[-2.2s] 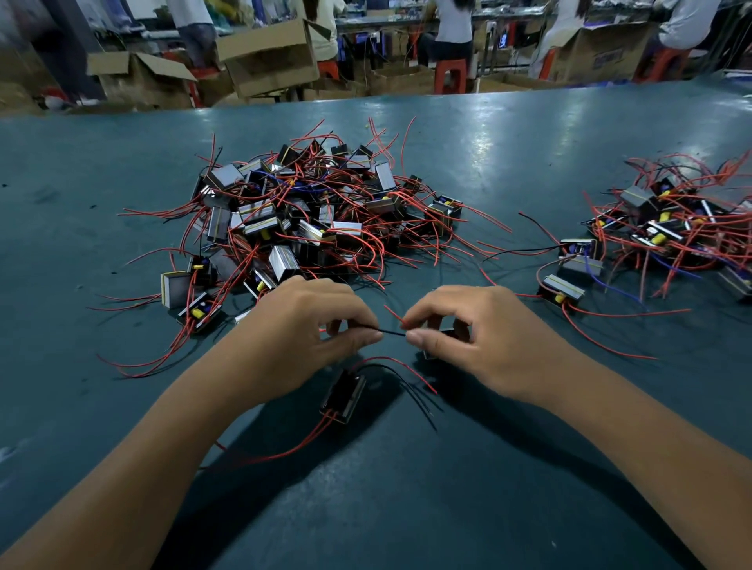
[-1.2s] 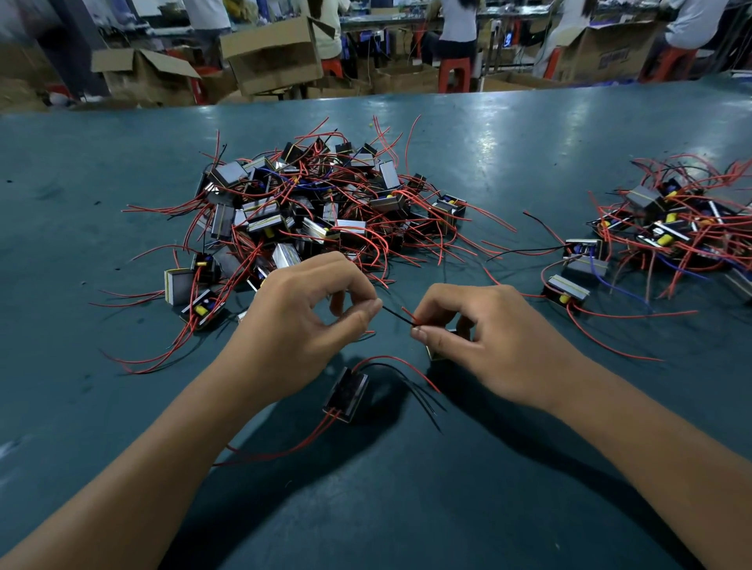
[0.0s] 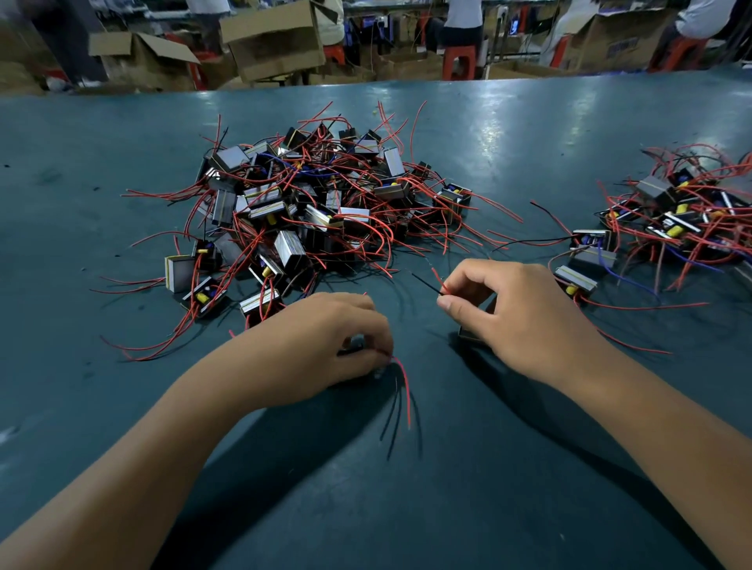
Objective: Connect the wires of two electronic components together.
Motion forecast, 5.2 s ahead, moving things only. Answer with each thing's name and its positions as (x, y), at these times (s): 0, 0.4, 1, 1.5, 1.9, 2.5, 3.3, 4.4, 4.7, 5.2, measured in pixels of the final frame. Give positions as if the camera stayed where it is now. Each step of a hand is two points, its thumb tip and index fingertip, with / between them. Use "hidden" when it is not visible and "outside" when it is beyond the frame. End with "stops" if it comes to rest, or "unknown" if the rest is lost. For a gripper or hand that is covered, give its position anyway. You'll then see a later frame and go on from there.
small black and silver module with red and black wires: (354, 346) (347, 376) (348, 373) (341, 358) (358, 365) (369, 352) (376, 351) hidden hidden hidden
small black module with yellow and blue parts and wires: (472, 329) (482, 330) (483, 331) (480, 334) (478, 330) (481, 332) (483, 330) (485, 360) (487, 367) (476, 365)
left hand: (388, 360)/(388, 360) (380, 341)/(382, 334) (369, 338)/(384, 339) (367, 380)/(361, 337) (369, 390)/(331, 365) (376, 373)/(370, 345) (420, 343)/(423, 328) (439, 389)/(446, 391) (443, 399)/(451, 409) (436, 400)/(452, 404)
right hand: (441, 298)/(448, 305) (459, 280)/(453, 298) (451, 302)/(458, 310) (447, 328)/(452, 323) (453, 327)/(454, 324) (446, 321)/(454, 317) (476, 306)/(469, 308) (480, 343)/(486, 337) (492, 354)/(498, 350) (457, 350)/(463, 343)

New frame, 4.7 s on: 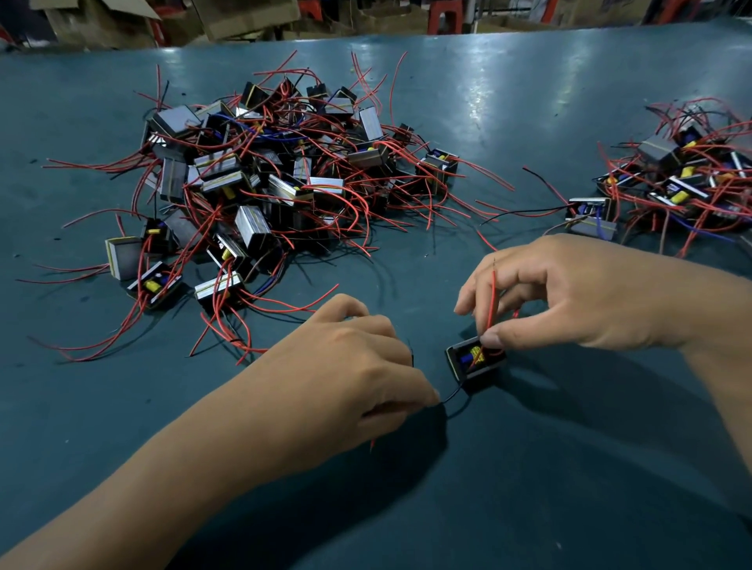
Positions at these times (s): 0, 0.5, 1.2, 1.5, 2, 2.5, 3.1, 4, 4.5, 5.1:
small black and silver module with red and black wires: hidden hidden (333, 347) (350, 349) hidden hidden hidden hidden hidden hidden
small black module with yellow and blue parts and wires: (475, 358) (463, 356) (445, 354) (463, 355) (460, 359) (451, 350) (441, 353) (433, 349) (432, 347) (428, 335)
left hand: (424, 398)/(434, 406) (417, 398)/(435, 400) (365, 357)/(375, 352) (381, 358)/(389, 354) (379, 312)/(389, 307) (389, 288)/(385, 286) (380, 283)/(378, 293) (380, 281)/(377, 297) (380, 282)/(377, 299) (384, 278)/(384, 285)
right hand: (480, 342)/(487, 339) (441, 340)/(448, 332) (413, 334)/(427, 331) (411, 322)/(428, 326) (407, 306)/(411, 320) (406, 291)/(398, 292) (402, 283)/(411, 285) (399, 283)/(388, 281) (394, 280)/(391, 280) (390, 280)/(395, 285)

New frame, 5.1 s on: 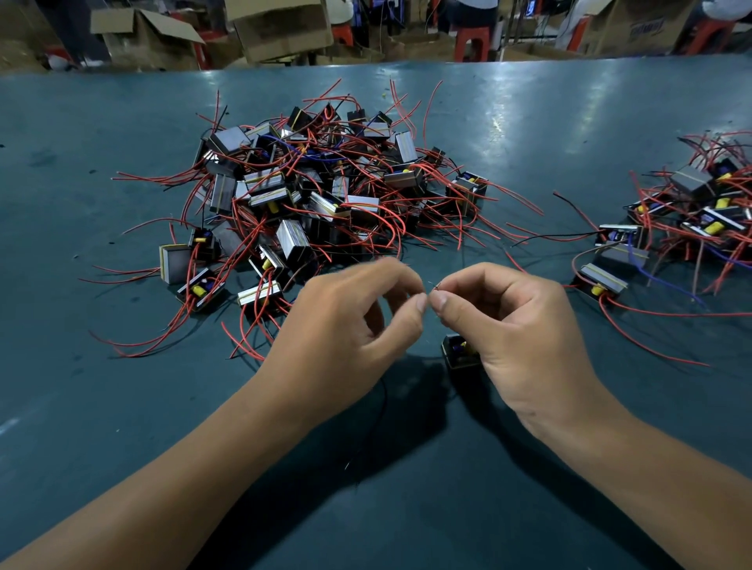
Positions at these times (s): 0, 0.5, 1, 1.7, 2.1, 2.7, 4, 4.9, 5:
small black module with yellow and blue parts and wires: (462, 351) hidden hidden hidden (488, 338) (488, 337) (491, 337) hidden hidden
left hand: (422, 294)/(421, 301) (431, 290)/(415, 303) (422, 295)/(413, 311) (397, 312)/(375, 338) (405, 319)/(411, 307) (420, 307)/(407, 315) (411, 318)/(409, 294) (405, 308)/(422, 297) (406, 306)/(424, 299)
right hand: (426, 296)/(432, 301) (428, 310)/(428, 317) (420, 317)/(420, 323) (416, 327)/(416, 334) (418, 327)/(421, 334) (419, 329)/(422, 336) (423, 322)/(428, 332) (432, 308)/(435, 316) (431, 307)/(436, 318)

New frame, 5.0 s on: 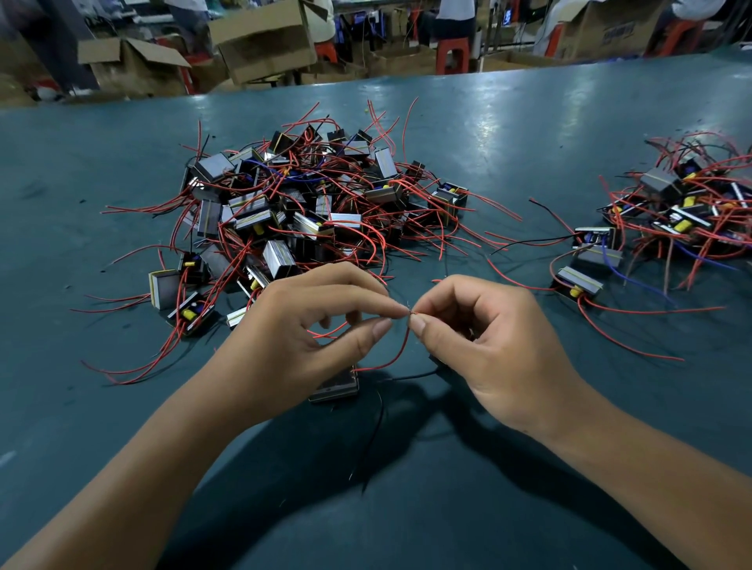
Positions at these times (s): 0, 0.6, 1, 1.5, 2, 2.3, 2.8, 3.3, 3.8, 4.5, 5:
small black and silver module with red and black wires: (335, 385) (333, 383) (334, 385) (334, 385) (337, 388) (336, 390) (340, 391) (357, 392) (356, 393) (350, 388) (347, 388)
small black module with yellow and blue parts and wires: hidden (464, 345) (466, 345) (466, 344) (463, 352) (441, 364) (442, 363) (452, 375) (450, 373) (438, 369) (440, 366)
left hand: (386, 320)/(403, 313) (388, 323)/(391, 303) (390, 321)/(396, 306) (388, 316)/(399, 298) (386, 315)/(392, 319) (387, 316)/(393, 320) (399, 316)/(388, 310) (408, 316)/(408, 326) (397, 319)/(412, 324) (392, 323)/(403, 323) (396, 331)/(396, 338)
right hand: (410, 320)/(416, 330) (402, 336)/(408, 344) (404, 337)/(413, 344) (404, 335)/(413, 343) (402, 346)/(408, 351) (402, 349)/(408, 355) (408, 339)/(411, 347) (409, 325)/(418, 335) (410, 321)/(416, 333) (409, 317)/(415, 328) (416, 314)/(418, 326)

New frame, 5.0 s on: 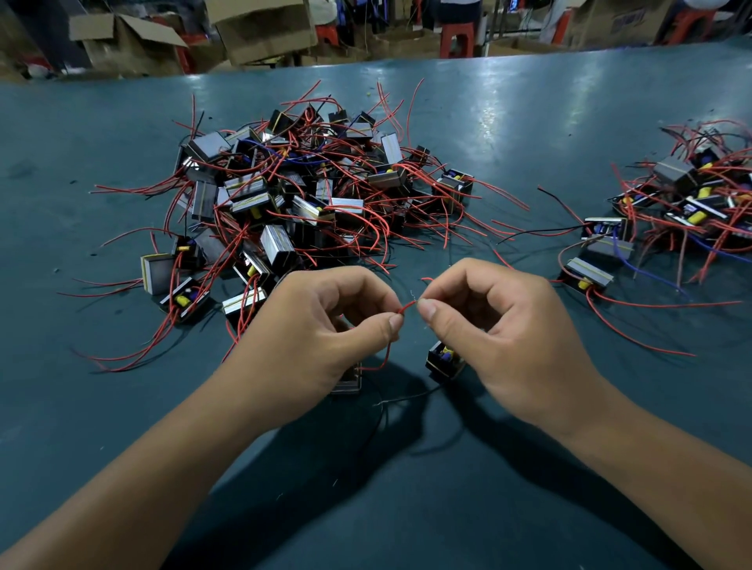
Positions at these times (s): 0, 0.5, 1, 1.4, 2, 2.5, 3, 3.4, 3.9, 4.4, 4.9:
small black and silver module with red and black wires: (348, 381) (335, 386) (335, 391) (338, 379) (350, 371) hidden hidden hidden hidden hidden hidden
small black module with yellow and blue parts and wires: (445, 360) (447, 358) (435, 349) (449, 314) (449, 350) (449, 347) (445, 348) (441, 345) (463, 335) (462, 343) (465, 343)
left hand: (400, 322)/(400, 329) (352, 403)/(401, 405) (351, 405)/(398, 398) (387, 438)/(386, 412) (400, 327)/(412, 319) (405, 313)/(418, 328) (406, 314)/(416, 330) (408, 319)/(416, 324) (404, 308)/(389, 320) (400, 318)/(391, 333) (398, 325)/(373, 356)
right hand: (421, 305)/(424, 317) (450, 290)/(442, 281) (413, 427)/(407, 419) (426, 368)/(428, 369) (424, 310)/(420, 308) (424, 302)/(422, 308) (416, 304)/(417, 307) (412, 305)/(415, 316) (408, 328)/(406, 330) (401, 338)/(403, 339) (405, 338)/(407, 341)

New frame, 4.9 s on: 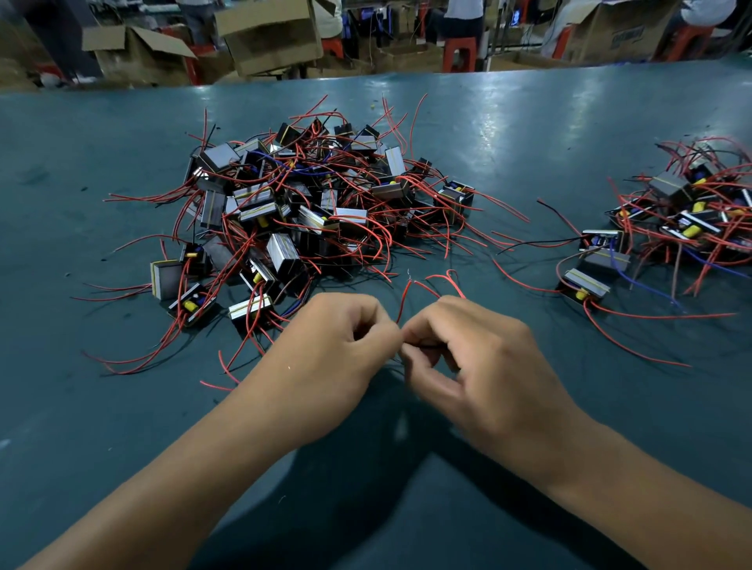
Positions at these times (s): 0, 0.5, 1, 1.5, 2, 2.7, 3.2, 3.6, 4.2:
left hand: (400, 332)/(376, 361) (394, 324)/(387, 351) (393, 329)/(402, 322) (401, 316)/(395, 316) (409, 310)/(400, 321) (392, 326)/(380, 351) (425, 340)/(414, 325) (393, 306)/(390, 312) (406, 320)/(405, 324)
right hand: (406, 345)/(409, 348) (410, 341)/(413, 346) (410, 339)/(412, 348) (407, 339)/(410, 349) (408, 333)/(414, 340) (406, 327)/(416, 338) (418, 316)/(421, 323) (441, 286)/(447, 298) (433, 307)/(426, 308)

